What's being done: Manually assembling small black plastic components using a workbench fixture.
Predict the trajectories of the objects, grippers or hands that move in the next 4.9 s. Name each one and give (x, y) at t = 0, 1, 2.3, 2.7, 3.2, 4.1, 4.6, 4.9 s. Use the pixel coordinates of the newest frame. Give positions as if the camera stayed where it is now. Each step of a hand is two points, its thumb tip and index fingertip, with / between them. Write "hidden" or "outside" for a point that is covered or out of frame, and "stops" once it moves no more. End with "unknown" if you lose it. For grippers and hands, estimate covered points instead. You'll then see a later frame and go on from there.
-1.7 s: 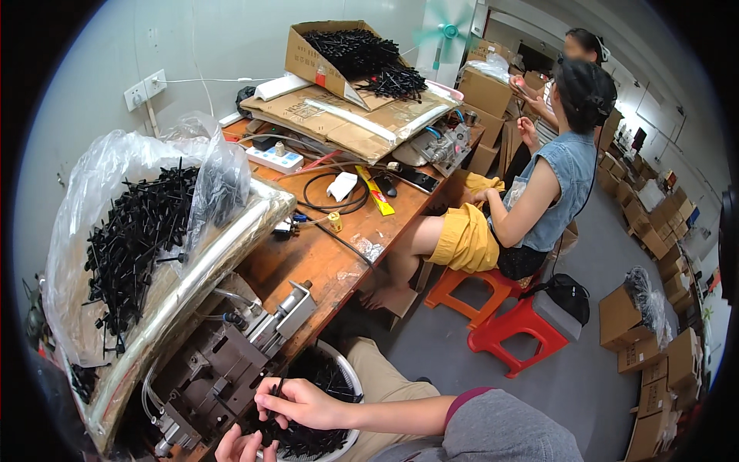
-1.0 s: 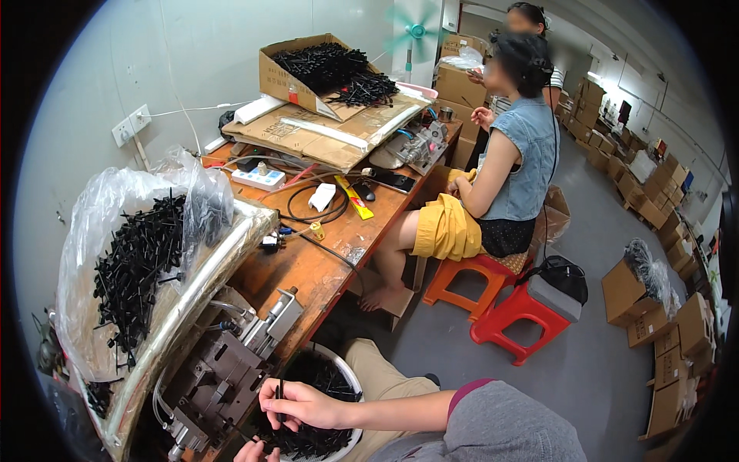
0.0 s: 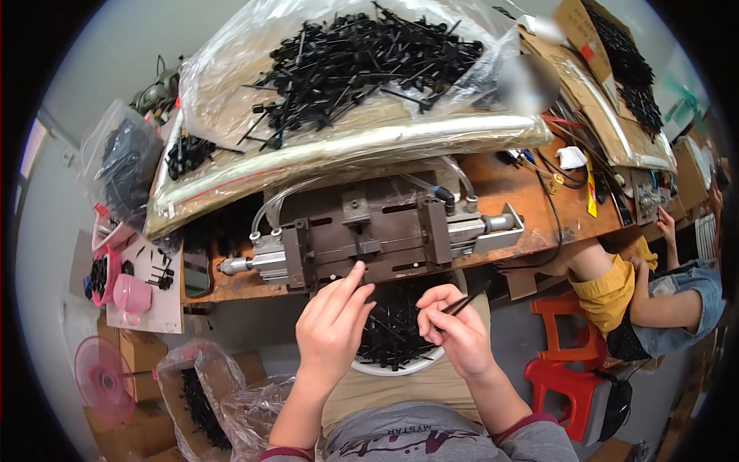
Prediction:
black plastic pin: (455, 307) (448, 308) (447, 304) (433, 297) (423, 317) (419, 321) (428, 306) (427, 305)
left hand: (371, 308)/(369, 290) (377, 292)/(375, 277) (377, 295)/(374, 279) (369, 294)/(368, 276) (411, 351)/(422, 337) (411, 357)/(422, 342) outside outside
right hand: (434, 309)/(424, 301) (426, 318)/(420, 293) (454, 298)/(436, 309) (433, 311)/(423, 304) (421, 315)/(415, 315) (417, 321)/(415, 321) (422, 316)/(423, 317) (421, 317)/(421, 318)

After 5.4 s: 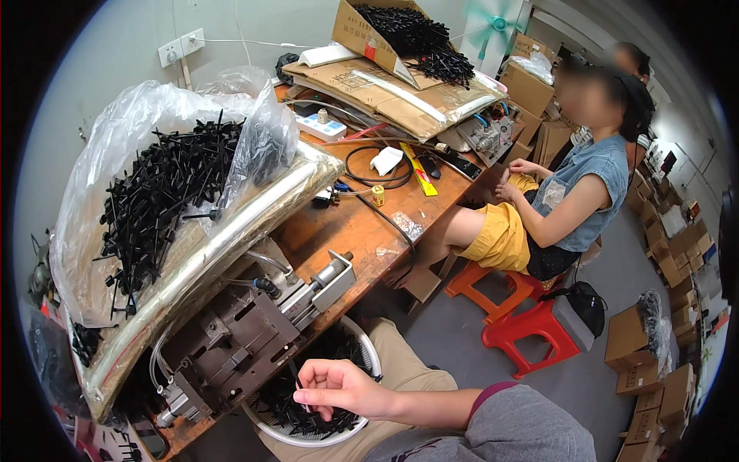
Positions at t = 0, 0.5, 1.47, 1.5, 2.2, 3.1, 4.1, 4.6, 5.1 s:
black plastic pin: (299, 385) (301, 383) (230, 357) (232, 355) (234, 346) (234, 346) hidden hidden hidden
black plastic pin: hidden hidden hidden hidden (171, 227) (198, 162) (280, 316) (285, 326) (291, 360)
left hand: outside outside (269, 400)/(255, 390) (269, 399)/(255, 389) (274, 387)/(262, 379) (275, 388)/(263, 380) (272, 393)/(259, 381) (273, 390)/(261, 380) (269, 416)/(250, 407)
right hand: (297, 396)/(303, 395) (300, 394)/(306, 392) (147, 253)/(136, 242) (142, 248)/(128, 236) (172, 237)/(164, 223) (198, 172)/(200, 162) (292, 336)/(278, 318) (299, 347)/(287, 334) (288, 370)/(277, 355)

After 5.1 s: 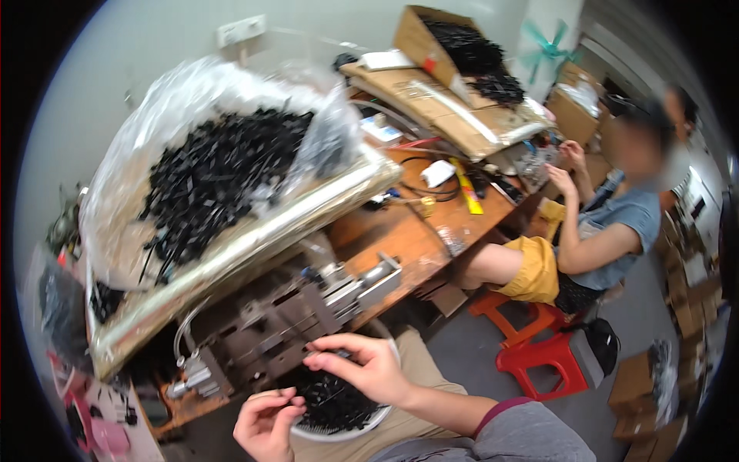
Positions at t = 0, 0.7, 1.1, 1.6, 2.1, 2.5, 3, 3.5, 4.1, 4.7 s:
black plastic pin: (327, 352) (295, 375) (293, 373) (292, 378) (299, 374) (302, 371) (305, 371) (319, 374) (347, 359) (350, 342)
black plastic pin: hidden hidden hidden hidden hidden hidden hidden (289, 379) (268, 332) (269, 332)
left hand: (292, 403)/(275, 392) (305, 393)/(297, 377) (306, 393)/(300, 384) (306, 397)/(299, 386) (301, 398)/(292, 386) (302, 399)/(294, 388) (306, 399)/(297, 390) (301, 396)/(290, 382) (298, 376)/(288, 365) (299, 376)/(290, 366)
right hand: (322, 361)/(313, 345) (308, 388)/(298, 371) (310, 383)/(298, 374) (309, 387)/(298, 376) (309, 388)/(298, 377) (311, 387)/(299, 376) (311, 388)/(300, 377) (329, 384)/(319, 368) (358, 374)/(334, 345) (349, 391)/(343, 372)

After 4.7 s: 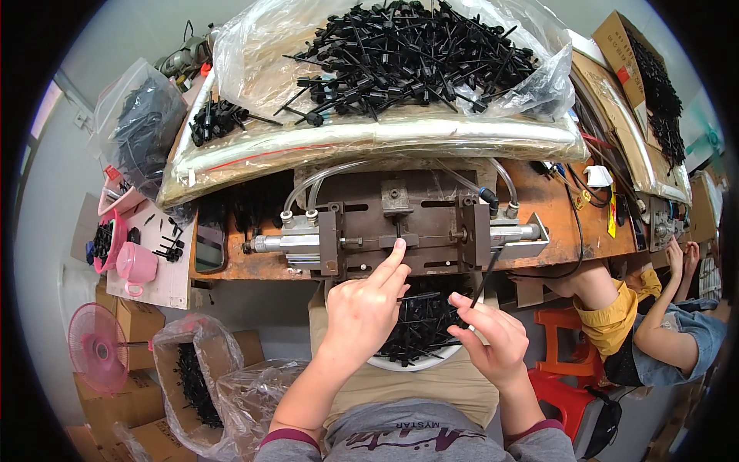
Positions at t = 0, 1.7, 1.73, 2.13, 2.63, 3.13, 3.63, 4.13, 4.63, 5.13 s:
black plastic pin: (483, 283) (407, 294) (407, 294) (412, 296) (393, 257) (398, 231) (398, 229) (399, 231) hidden hidden
black plastic pin: hidden hidden hidden hidden hidden hidden (444, 82) (499, 64) (433, 231) (449, 208)
left hand: (402, 288)/(401, 275) (396, 362)/(397, 340) (396, 363)/(397, 341) (400, 362)/(400, 341) (396, 323)/(391, 305) (402, 292)/(402, 277) (403, 289)/(401, 275) (411, 299)/(406, 282) (410, 298)/(421, 276) (402, 297)/(405, 279)
right hand: (449, 330)/(461, 309) (421, 273)/(399, 278) (419, 274)/(398, 280) (419, 283)/(410, 283) (425, 190)/(427, 177) (415, 87)/(396, 77) (451, 82)/(447, 78) (495, 58)/(492, 65) (423, 258)/(426, 260) (475, 243)/(467, 210)

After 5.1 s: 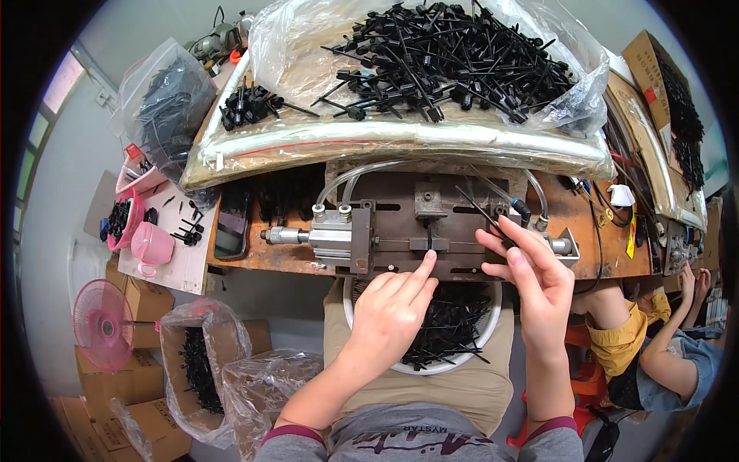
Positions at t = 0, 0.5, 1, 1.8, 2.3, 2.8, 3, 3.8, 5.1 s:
black plastic pin: (485, 216) (450, 287) (398, 278) (413, 319) (336, 336) (222, 207) (209, 118) hidden hidden
bunch of black plastic pins: hidden hidden hidden hidden hidden hidden hidden (474, 94) (486, 294)
left hand: (427, 300)/(433, 282) (425, 300)/(428, 281) (406, 326)/(404, 304) (409, 350)/(409, 336) (351, 359)/(335, 345) (246, 227)/(222, 211) (226, 131)/(209, 120) (308, 185)/(264, 130) (441, 304)/(439, 273)
right hand: (508, 253)/(502, 219) (459, 299)/(467, 277) (428, 292)/(431, 279) (424, 269)/(410, 266) unknown

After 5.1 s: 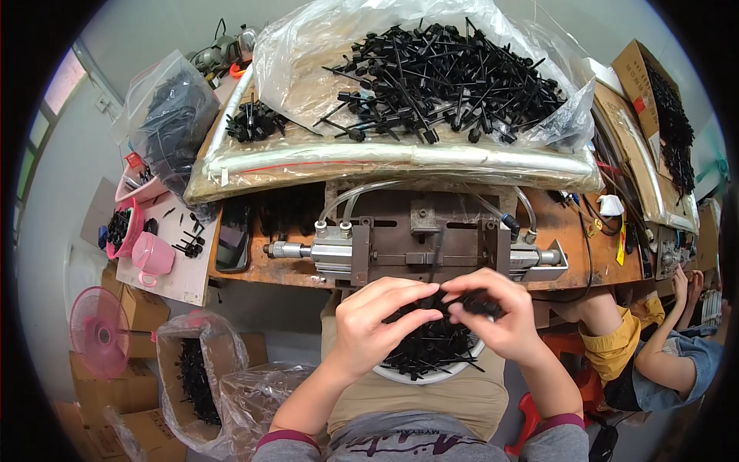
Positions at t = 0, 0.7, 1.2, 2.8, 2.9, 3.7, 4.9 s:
bunch of black plastic pins: (476, 304) (504, 296) (498, 298) (462, 323) (463, 322) (464, 305) (419, 216)
black plastic pin: (435, 271) (425, 248) (422, 248) hidden hidden hidden hidden
black plastic pin: hidden hidden hidden (449, 306) (441, 302) (423, 249) (387, 326)
left hand: (434, 314)/(431, 285) (422, 305)/(424, 289) (422, 306)/(423, 290) (440, 336)/(444, 306) (434, 330)/(439, 302) (420, 305)/(422, 291) (380, 338)/(382, 323)
right hand: (456, 308)/(451, 289) (479, 298)/(476, 284) (465, 305)/(471, 300) (457, 306)/(459, 285) (458, 302)/(463, 282) (453, 320)/(463, 304) (402, 232)/(393, 233)

